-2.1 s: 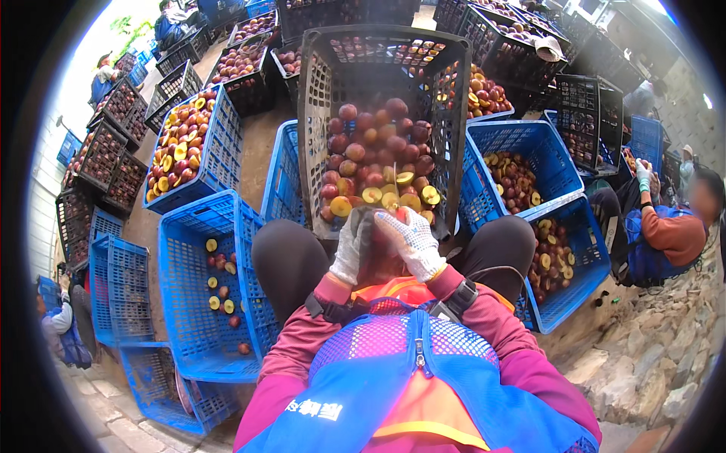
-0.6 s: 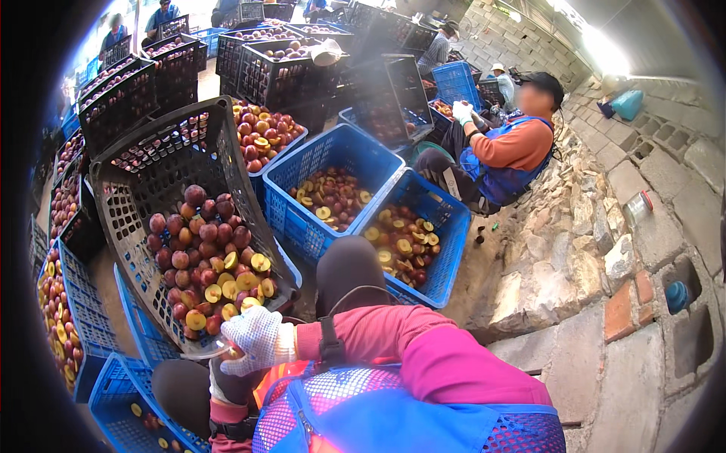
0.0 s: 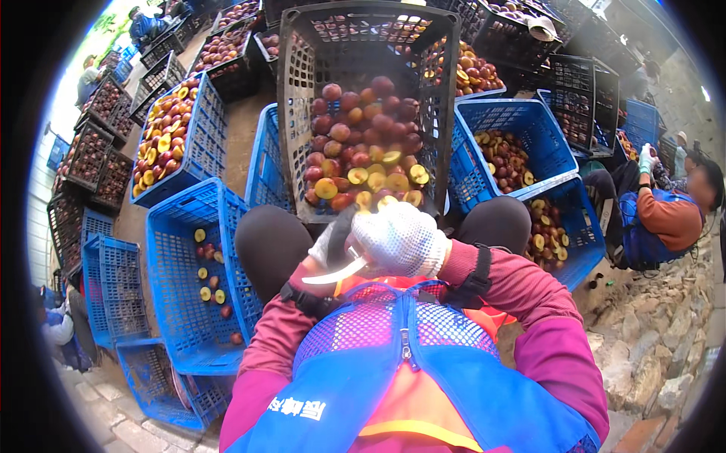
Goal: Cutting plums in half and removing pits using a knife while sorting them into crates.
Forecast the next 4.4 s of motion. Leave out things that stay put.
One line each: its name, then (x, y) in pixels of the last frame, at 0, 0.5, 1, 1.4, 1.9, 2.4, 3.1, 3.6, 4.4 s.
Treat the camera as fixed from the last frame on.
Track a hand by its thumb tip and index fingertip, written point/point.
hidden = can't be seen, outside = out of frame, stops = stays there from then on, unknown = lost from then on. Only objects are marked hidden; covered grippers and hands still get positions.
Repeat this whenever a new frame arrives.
curved knife with red handle: (348, 270) (411, 195) (408, 185) (457, 171) (443, 150) (427, 148) (368, 183) (373, 199) (402, 190)
red plum with yellow flesh: (361, 232) (330, 203) (326, 216) hidden hidden hidden (222, 338) stops
red plum with yellow flesh: (339, 133) (339, 133) (339, 133) (339, 133) (346, 145) (357, 166) (355, 206) (363, 217) (356, 209)
left hand: (366, 233)/(373, 216) (331, 203)/(351, 206) (346, 211)/(351, 205) (210, 187)/(187, 175) (357, 127)/(350, 114) (375, 174)/(370, 136) (366, 222)/(363, 195) (376, 226)/(374, 204) (379, 225)/(373, 197)
right hand: (359, 262)/(367, 241) (407, 187)/(395, 208) (411, 193)/(401, 186) (458, 164)/(444, 168) (443, 163)/(444, 168) (434, 161)/(415, 158) (372, 208)/(375, 199) (375, 222)/(376, 218) (404, 213)/(407, 204)

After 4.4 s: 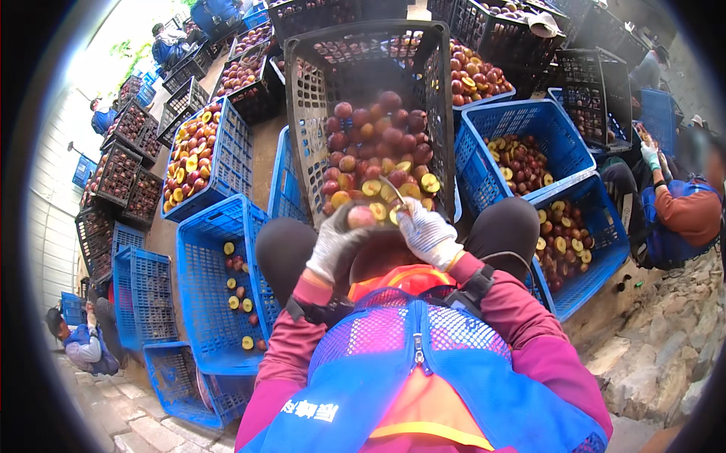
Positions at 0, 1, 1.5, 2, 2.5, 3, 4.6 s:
curved knife with red handle: (397, 197) (380, 231) (374, 232) (381, 232) (386, 202) (381, 195) (367, 168)
red plum with yellow flesh: (361, 217) (356, 210) (357, 215) (341, 210) (367, 224) (370, 216) (339, 226)
left hand: (373, 230)/(368, 205) (347, 214)/(363, 202) (351, 212)/(356, 207) (325, 202)/(345, 201) (363, 223)/(365, 216) (363, 219)/(368, 214) (356, 244)/(357, 225)
right hand: (400, 218)/(403, 210) (385, 251)/(396, 249) (380, 249)/(390, 247) (389, 247)/(396, 222) (370, 223)/(376, 216) (363, 209)/(367, 211) (357, 198)/(349, 186)

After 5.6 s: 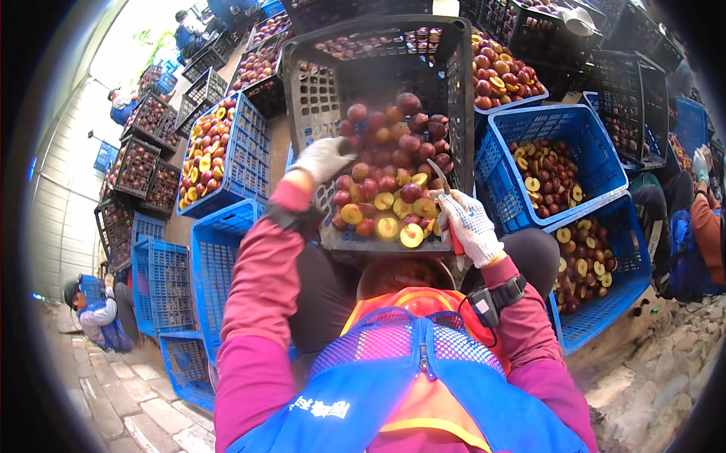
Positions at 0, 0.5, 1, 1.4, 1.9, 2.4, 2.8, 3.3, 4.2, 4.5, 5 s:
curved knife with red handle: (446, 190) (440, 182) (388, 204) (353, 223) (361, 218) (376, 234) (362, 237) (376, 256) (376, 254) (373, 256) (389, 213)
red plum with yellow flesh: hidden (368, 164) (345, 222) (341, 244) (341, 242) (356, 247) (337, 226) (352, 237) (354, 235) (351, 241) (351, 240)
left hand: (354, 158)/(348, 149) (378, 161)/(374, 155) (332, 221)/(348, 198) (336, 251)/(349, 231) (344, 245)/(355, 233) (359, 251)/(351, 225) (336, 238)/(337, 212) (347, 239)/(356, 225) (347, 232)/(355, 229) (334, 228)/(355, 242) (340, 238)/(355, 229)
right hand: (442, 205)/(436, 204) (442, 195)/(440, 178) (391, 229)/(380, 221) (360, 248)/(357, 225) (363, 243)/(368, 231) (386, 250)/(391, 241) (368, 260)/(374, 247) (373, 267)/(384, 266) (374, 267)/(382, 260) (382, 269)/(381, 243) (365, 242)/(369, 239)

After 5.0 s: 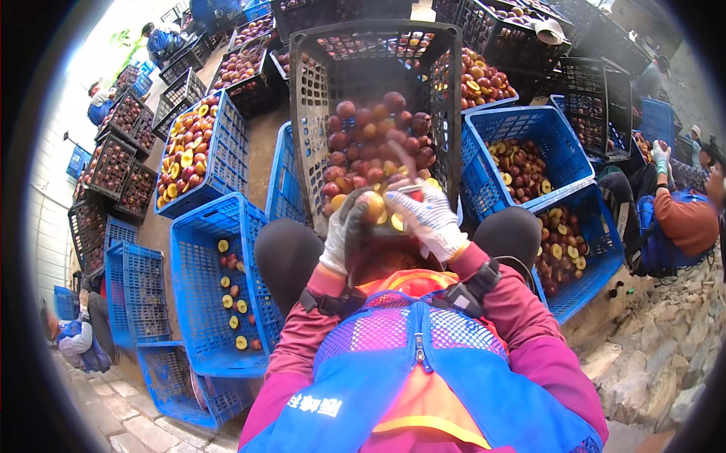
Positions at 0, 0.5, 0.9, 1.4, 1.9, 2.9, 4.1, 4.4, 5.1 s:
curved knife with red handle: (411, 177) (383, 207) (364, 226) (370, 255) (354, 218) (362, 244) (431, 178) (450, 179) (442, 165)
red plum with yellow flesh: (370, 206) (373, 222) (372, 229) (374, 233) (359, 233) (374, 245) hidden hidden hidden
left hand: (360, 202)/(373, 197) (387, 232)/(391, 220) (385, 253)/(392, 241) (389, 251)/(392, 223) (381, 244)/(385, 229) (401, 276)/(400, 242) (298, 173)/(286, 161) (364, 158)/(357, 153) (386, 153)/(378, 152)
right hand: (389, 201)/(390, 202) (364, 224)/(377, 215) (361, 238)/(379, 227) (370, 251)/(378, 219) (348, 232)/(370, 224) (361, 250)/(379, 235) (428, 198)/(431, 192) (441, 191)/(440, 178) (443, 186)/(440, 174)

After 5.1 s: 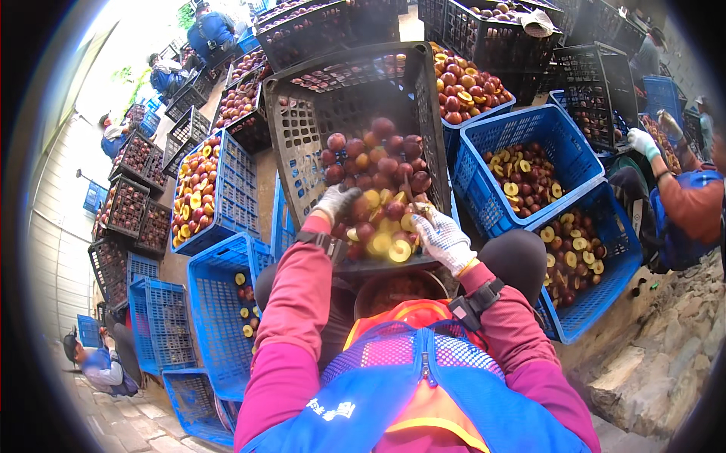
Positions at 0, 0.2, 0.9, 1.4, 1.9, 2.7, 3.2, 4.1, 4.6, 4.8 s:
curved knife with red handle: (412, 202) (404, 208) (342, 258) (317, 257) (343, 254) (374, 243) (368, 273) (362, 280) (364, 284) (377, 282)
red plum with yellow flesh: (353, 202) (339, 214) (322, 278) (318, 275) (335, 275) (324, 262) (344, 267) (344, 263) (340, 275) (310, 266)
left hand: (359, 193)/(355, 192) (328, 207)/(345, 202) (317, 292)/(322, 260) (315, 285)/(322, 257) (340, 282)/(342, 265) (330, 273)/(324, 245) (341, 279)/(347, 252) (338, 262)/(337, 248) (316, 267)/(334, 278) (293, 262)/(318, 258)
right hand: (414, 225)/(411, 211) (403, 234)/(404, 222) (349, 283)/(360, 267) (329, 277)/(324, 259) (348, 276)/(350, 268) (379, 270)/(380, 259) (375, 292)/(383, 287) (367, 296)/(378, 293) (371, 304)/(368, 285) (368, 298)/(369, 277)

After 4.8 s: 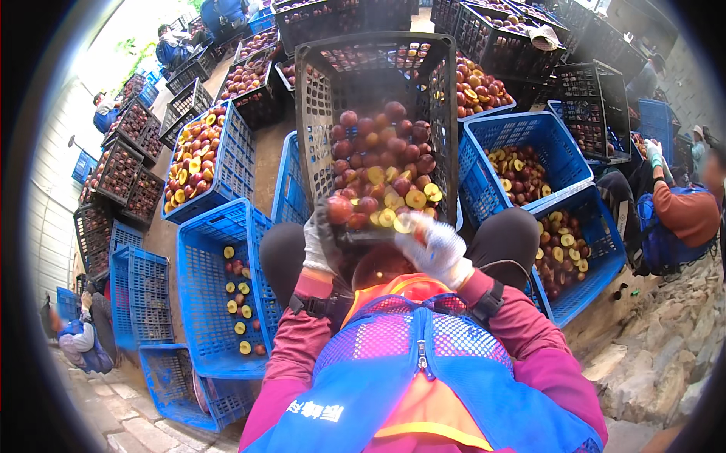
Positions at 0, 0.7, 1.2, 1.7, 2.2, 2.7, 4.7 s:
curved knife with red handle: (406, 224) (382, 206) (371, 217) (366, 247) (362, 203) (393, 180) (374, 176)
red plum with yellow flesh: (338, 210) (368, 227) (357, 220) (374, 233) (363, 227) (332, 215) hidden
left hand: (323, 203)/(346, 203) (363, 225)/(370, 224) (380, 236)/(389, 221) (383, 258)/(391, 241) (373, 227)/(374, 217) (315, 201)/(342, 206) (353, 210)/(348, 180)
right hand: (397, 239)/(398, 220) (360, 227)/(377, 219) (354, 227)/(371, 220) (365, 244)/(378, 227) (356, 226)/(364, 216) (386, 183)/(375, 191) (387, 200)/(379, 188)

